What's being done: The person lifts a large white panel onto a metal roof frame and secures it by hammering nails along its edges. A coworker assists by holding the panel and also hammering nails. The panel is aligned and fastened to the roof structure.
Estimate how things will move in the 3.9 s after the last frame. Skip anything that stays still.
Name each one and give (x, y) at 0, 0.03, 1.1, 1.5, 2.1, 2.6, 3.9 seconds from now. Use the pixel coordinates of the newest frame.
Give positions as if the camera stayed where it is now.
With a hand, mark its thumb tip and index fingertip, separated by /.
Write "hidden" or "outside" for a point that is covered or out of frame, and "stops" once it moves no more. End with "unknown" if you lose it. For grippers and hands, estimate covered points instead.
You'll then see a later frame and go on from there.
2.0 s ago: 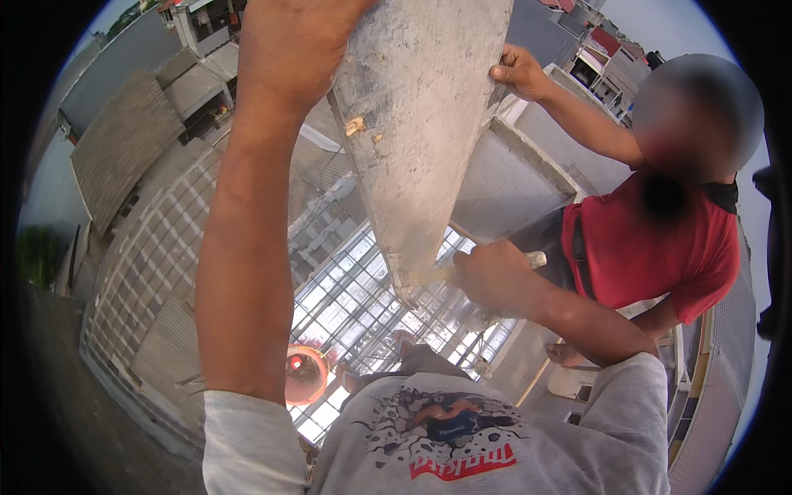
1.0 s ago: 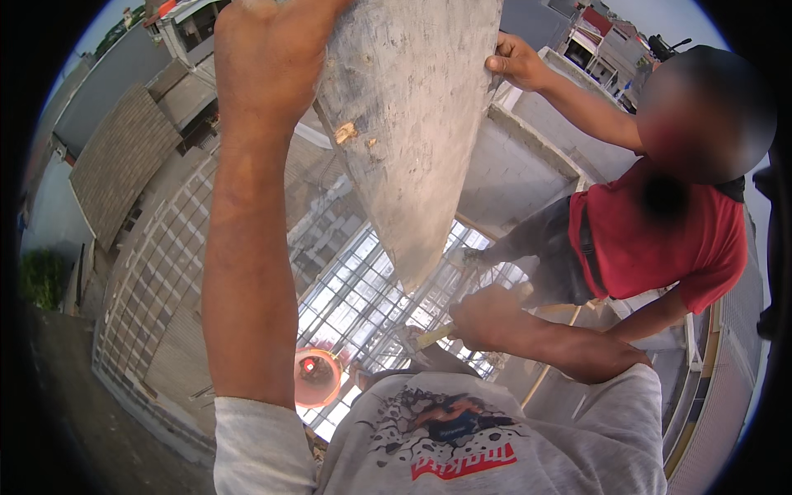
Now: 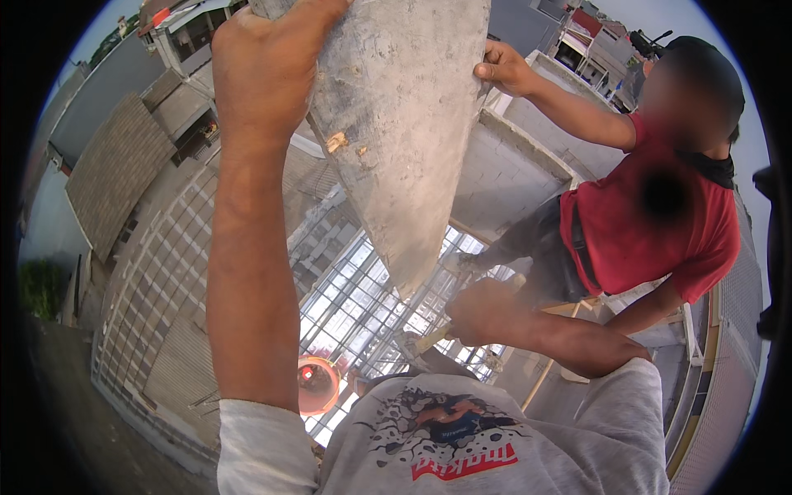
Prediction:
large white panel: (398, 114) (399, 114) (400, 98) outside outside outside outside
claw hammer with yellow handle: (433, 337) (426, 325) (424, 291) (421, 287) outside hidden outside
left hand: (310, 36)/(308, 20) (310, 37)/(305, 21) (336, 1)/outside (332, 15)/(326, 13) outside/(347, 11) outside/(356, 15) outside/(348, 21)
right hand: (457, 336)/(470, 318) (454, 323)/(468, 306) (448, 289)/(463, 275) (447, 299)/(463, 287) (519, 6)/outside outside (416, 18)/outside

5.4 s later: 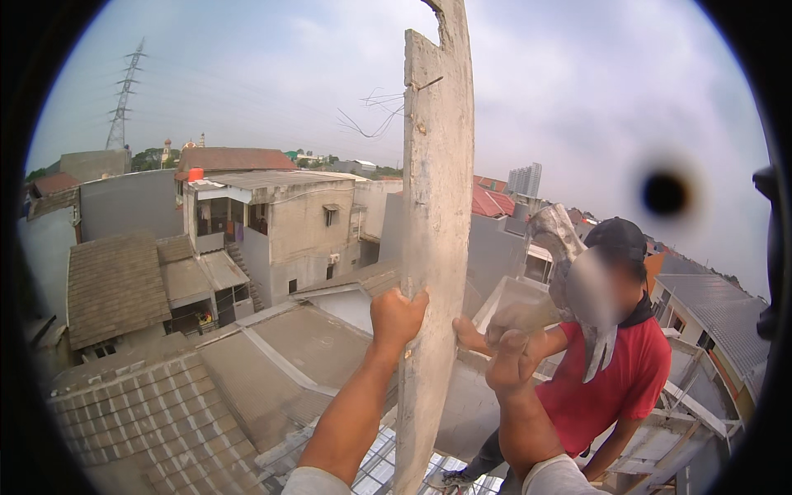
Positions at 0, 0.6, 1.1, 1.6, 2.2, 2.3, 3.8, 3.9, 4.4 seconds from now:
claw hammer with yellow handle: (569, 291) (578, 387) (451, 253) (582, 144) (477, 130) (494, 131) (587, 122) (620, 147) (475, 107)
left hand: (426, 291)/(413, 299) (422, 292)/(409, 309) (424, 299)/(410, 311) (424, 300)/(412, 306) (423, 306)/(410, 306) (423, 304)/(409, 304) (416, 306)/(405, 302) (415, 307)/(404, 302) (409, 306)/(399, 301)
right hand: (510, 339)/(499, 326) (488, 338)/(490, 320) (450, 290)/(453, 297) (541, 214)/(520, 219) (496, 169)/(495, 186) (497, 170)/(496, 187) (564, 158)/(535, 182) (559, 153)/(526, 176) (493, 149)/(488, 175)

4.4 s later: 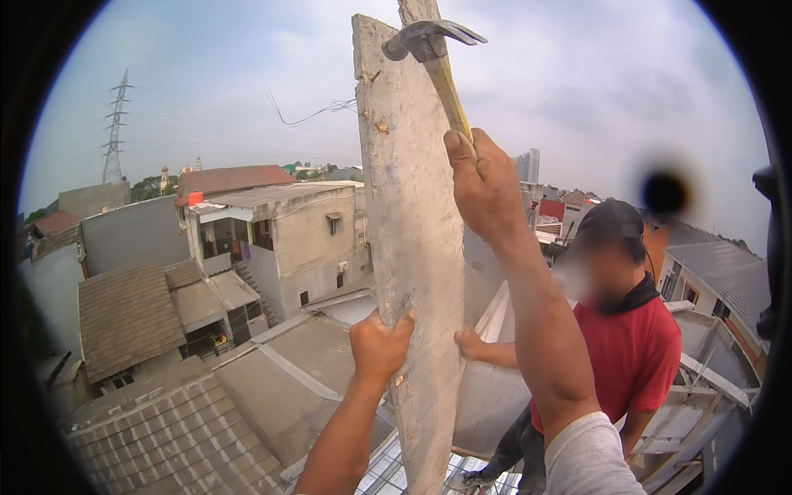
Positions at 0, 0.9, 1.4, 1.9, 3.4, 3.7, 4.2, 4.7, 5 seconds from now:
large white panel: (418, 247) (424, 299) (419, 345) (366, 374) outside outside outside outside outside
claw hammer with yellow handle: (445, 89) (492, 343) (486, 309) (439, 351) (241, 491) (233, 456) (228, 449) (255, 474) (258, 475)
left hand: (408, 314)/(398, 310) (413, 321)/(403, 326) (393, 333)/(382, 328) (302, 358)/(296, 343) unknown
right hand: (472, 132)/(473, 163) (472, 345)/(467, 347) (472, 283)/(465, 286) (427, 339)/(414, 339) outside/(235, 483) (231, 481)/(233, 472) (236, 471)/(231, 459) (259, 487)/(260, 477) (264, 488)/(266, 478)

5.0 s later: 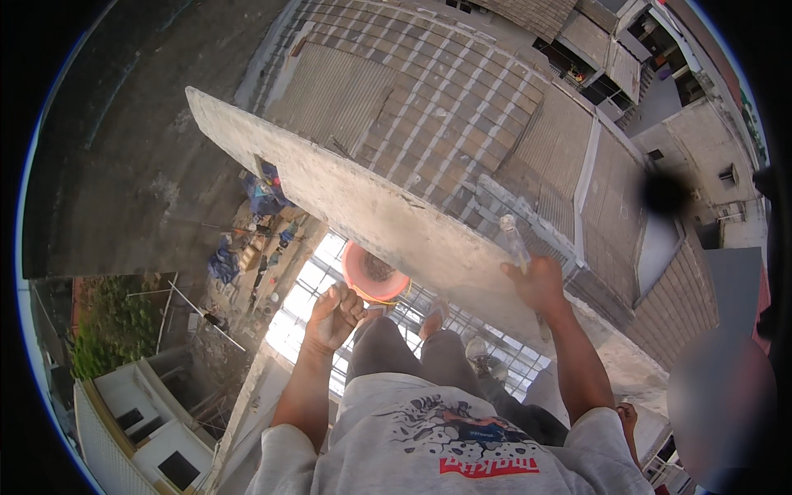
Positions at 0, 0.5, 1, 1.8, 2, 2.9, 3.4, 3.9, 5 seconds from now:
large white panel: (415, 241) (397, 253) (522, 300) (486, 277) (477, 275) (518, 317) stops
claw hammer with yellow handle: (520, 251) (515, 266) (496, 271) (505, 280) (521, 288) (462, 287) (444, 282) (466, 279) (475, 281)
left hand: (327, 286)/(338, 300) (297, 300)/(352, 298) (333, 284)/(349, 294) (359, 268)/(379, 282) (366, 265)/(397, 281) (403, 289)/(452, 292) (417, 296)/(447, 279) (421, 288)/(455, 273) (427, 278)/(455, 272)
right hand: (504, 268)/(518, 260) (504, 281)/(518, 273) (496, 290)/(507, 281) (508, 295)/(519, 288) (521, 304)/(531, 297) (428, 305)/(440, 276) (415, 303)/(427, 278) (427, 293)/(435, 272) (433, 287)/(445, 268)

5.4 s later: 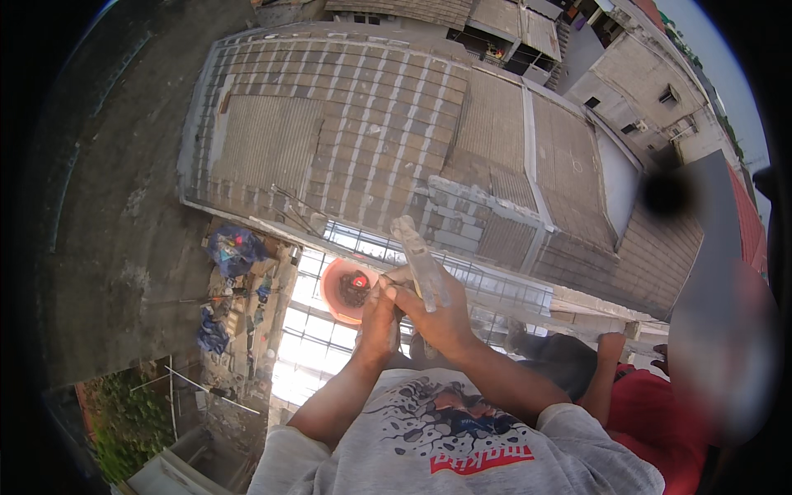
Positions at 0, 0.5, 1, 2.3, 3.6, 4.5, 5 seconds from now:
claw hammer with yellow handle: (421, 267) (433, 261) (446, 318) (365, 292) (366, 283) (408, 275) (407, 276)
left hand: (384, 280)/(408, 269) (392, 281)/(405, 287) (345, 311)/(359, 317) (345, 302)/(388, 275) (354, 296)/(379, 280) (339, 286)/(354, 305) (333, 284)/(354, 299)
right hand: (389, 291)/(394, 278) (401, 279)/(406, 275) (430, 322)/(436, 329) (357, 309)/(359, 294) (363, 305)/(365, 291) (394, 298)/(404, 300) (399, 299)/(403, 302)

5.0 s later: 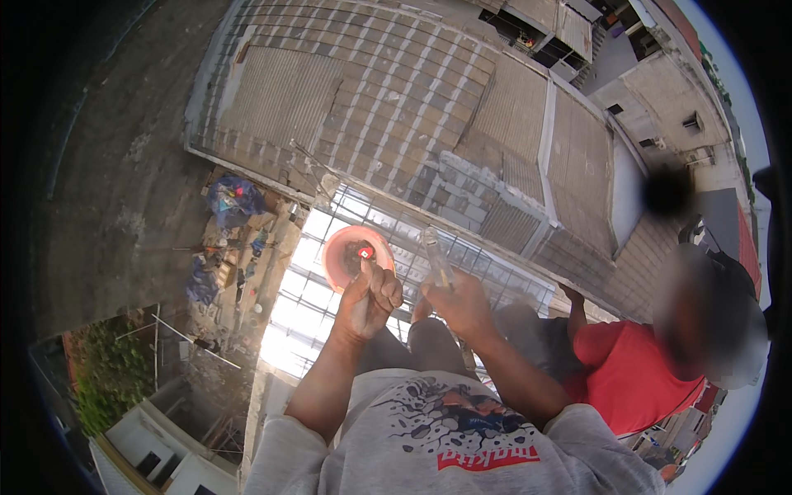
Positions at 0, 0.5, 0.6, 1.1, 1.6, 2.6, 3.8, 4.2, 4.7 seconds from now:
large white panel: (476, 245) (476, 245) (476, 245) (476, 245) (476, 245) (476, 245) (476, 245) (476, 245) (504, 183)
claw hammer with yellow handle: (439, 264) (435, 259) (434, 259) (428, 288) (409, 304) (416, 318) (401, 393) (381, 380) hidden
orange plastic bucket: (358, 257) (358, 257) (358, 257) (358, 257) (358, 257) (413, 308) (427, 379) stops
left hand: (357, 263)/(378, 282) (333, 278)/(393, 276) (331, 279)/(394, 277) (351, 288)/(356, 308) (338, 339)/(337, 343) (320, 328)/(318, 330) (323, 354)/(310, 348) (367, 254)/(364, 239) (422, 174)/(434, 161)
right hand: (429, 288)/(430, 290) (424, 287)/(424, 289) (425, 287)/(424, 289) (419, 300)/(422, 307) (399, 293)/(399, 298) (406, 322)/(407, 325) (388, 402)/(393, 403) (367, 377)/(382, 382) (380, 294)/(391, 303)

